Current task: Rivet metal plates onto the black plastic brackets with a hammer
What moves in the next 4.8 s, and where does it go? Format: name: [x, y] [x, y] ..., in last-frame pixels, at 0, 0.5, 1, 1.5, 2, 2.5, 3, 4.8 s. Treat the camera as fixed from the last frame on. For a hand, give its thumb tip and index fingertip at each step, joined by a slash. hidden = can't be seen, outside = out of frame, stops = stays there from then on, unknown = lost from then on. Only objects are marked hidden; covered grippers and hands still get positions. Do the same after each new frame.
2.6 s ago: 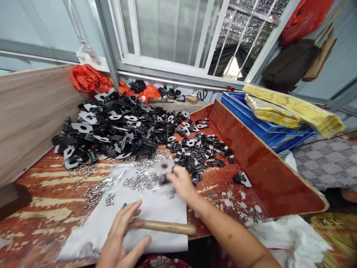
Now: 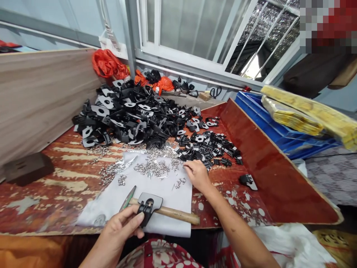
green-headed hammer with wooden handle: [165, 211] [165, 211] [165, 211] [165, 211] [165, 211] [165, 211] [165, 211] [150, 209]
black bracket with metal plate: [148, 207] [148, 207] [139, 209] [129, 208] [128, 204] [133, 216] [124, 228] hidden
left hand: [147, 213]/[146, 215] [148, 209]/[137, 228] [132, 213]/[133, 219] [125, 202]/[129, 211] [124, 204]/[129, 210] [124, 204]/[132, 207] [124, 213]/[127, 221] unknown
right hand: [185, 167]/[182, 170] [168, 194]/[163, 196] [171, 185]/[166, 189] [139, 207]/[131, 197] [134, 207]/[123, 208] [134, 204]/[132, 210] [129, 222]/[122, 232] [156, 202]/[156, 201]

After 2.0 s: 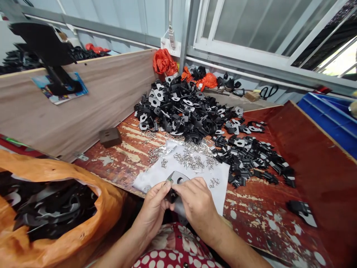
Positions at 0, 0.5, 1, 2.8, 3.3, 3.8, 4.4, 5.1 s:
green-headed hammer with wooden handle: [225, 222] [225, 222] [225, 222] [189, 196] [200, 203] stops
black bracket with metal plate: [176, 186] [178, 198] [170, 204] hidden hidden hidden hidden hidden
left hand: [173, 184]/[174, 191] [173, 185]/[176, 189] [171, 192]/[170, 199] unknown
right hand: [182, 191]/[172, 188] [180, 188]/[178, 192] [175, 201]/[169, 207] [191, 193]/[191, 191] [237, 147]/[239, 144] [211, 196]/[205, 188] [245, 166]/[239, 162] [200, 204]/[191, 199]

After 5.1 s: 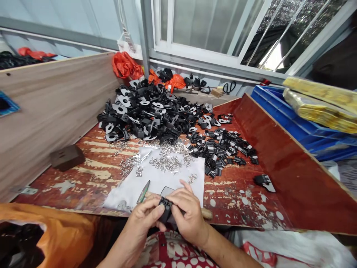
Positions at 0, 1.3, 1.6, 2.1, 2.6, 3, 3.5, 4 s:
black bracket with metal plate: [166, 205] [153, 200] [151, 199] [148, 200] [148, 200] [154, 197] [146, 200] [146, 201]
small black plastic clip: [166, 204] [151, 206] hidden hidden hidden hidden hidden hidden
thin metal pin: hidden hidden hidden hidden [181, 172] [171, 187] [146, 205] hidden
left hand: [166, 204]/[169, 209] [151, 207]/[149, 213] [157, 217]/[153, 223] [153, 212]/[147, 221] [144, 201]/[146, 207] [147, 199]/[151, 201] [145, 195]/[150, 201] [143, 201]/[143, 209]
right hand: [173, 204]/[163, 202] [180, 165]/[180, 167] [166, 213]/[169, 205] [187, 170]/[183, 173] [182, 168]/[179, 170] [174, 186]/[174, 187] [153, 202]/[150, 206] [150, 212]/[142, 222]

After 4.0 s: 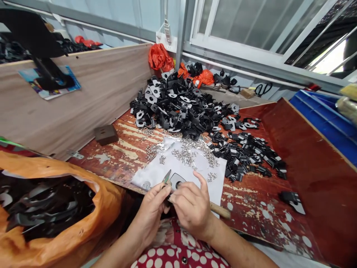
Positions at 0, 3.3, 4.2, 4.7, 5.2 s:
black bracket with metal plate: hidden hidden [180, 204] [171, 202] [164, 202]
small black plastic clip: hidden hidden [239, 181] [197, 187] [197, 184]
right hand: [178, 198]/[170, 205] [238, 155]/[230, 149] [237, 178]/[234, 181] [199, 183]/[191, 185] [196, 184]/[205, 185]

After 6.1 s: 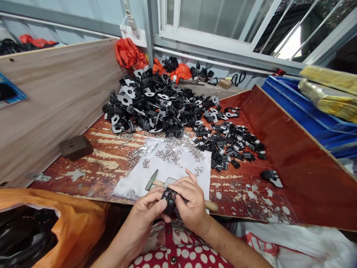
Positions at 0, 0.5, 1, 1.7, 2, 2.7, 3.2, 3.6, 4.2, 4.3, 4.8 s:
green-headed hammer with wooden handle: [161, 185] [161, 185] [161, 185] [161, 185] [161, 185] [161, 185] [161, 186] [160, 186] [173, 193] [162, 199] [173, 187]
black bracket with metal plate: [170, 197] [164, 194] [165, 192] [160, 190] [154, 189] [148, 189] [143, 186] [130, 217] [142, 207] [141, 210] [133, 233]
thin metal pin: hidden hidden hidden hidden [182, 165] [145, 193] hidden hidden hidden hidden hidden
left hand: [169, 199]/[172, 204] [164, 197]/[166, 203] [169, 198]/[166, 206] [160, 194]/[155, 205] [149, 189]/[147, 199] [143, 185]/[147, 191] [143, 186]/[139, 198] [126, 213]/[126, 201] [136, 196]/[143, 204] [135, 196]/[141, 207] [124, 217]/[133, 212]
right hand: [176, 191]/[165, 189] [176, 189]/[167, 187] [180, 181]/[177, 183] [182, 161]/[183, 163] [186, 158]/[184, 160] [155, 189]/[147, 195] [137, 208]/[133, 209] [154, 199]/[150, 196] [175, 199]/[161, 187] [172, 202]/[158, 191] [175, 195]/[165, 184]

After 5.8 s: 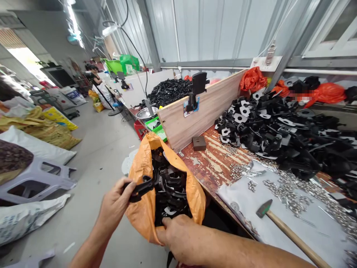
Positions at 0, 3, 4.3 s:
left hand: [141, 183]/[141, 189] [313, 225]/[298, 220] outside
right hand: [171, 251]/[165, 244] outside outside/[349, 261]

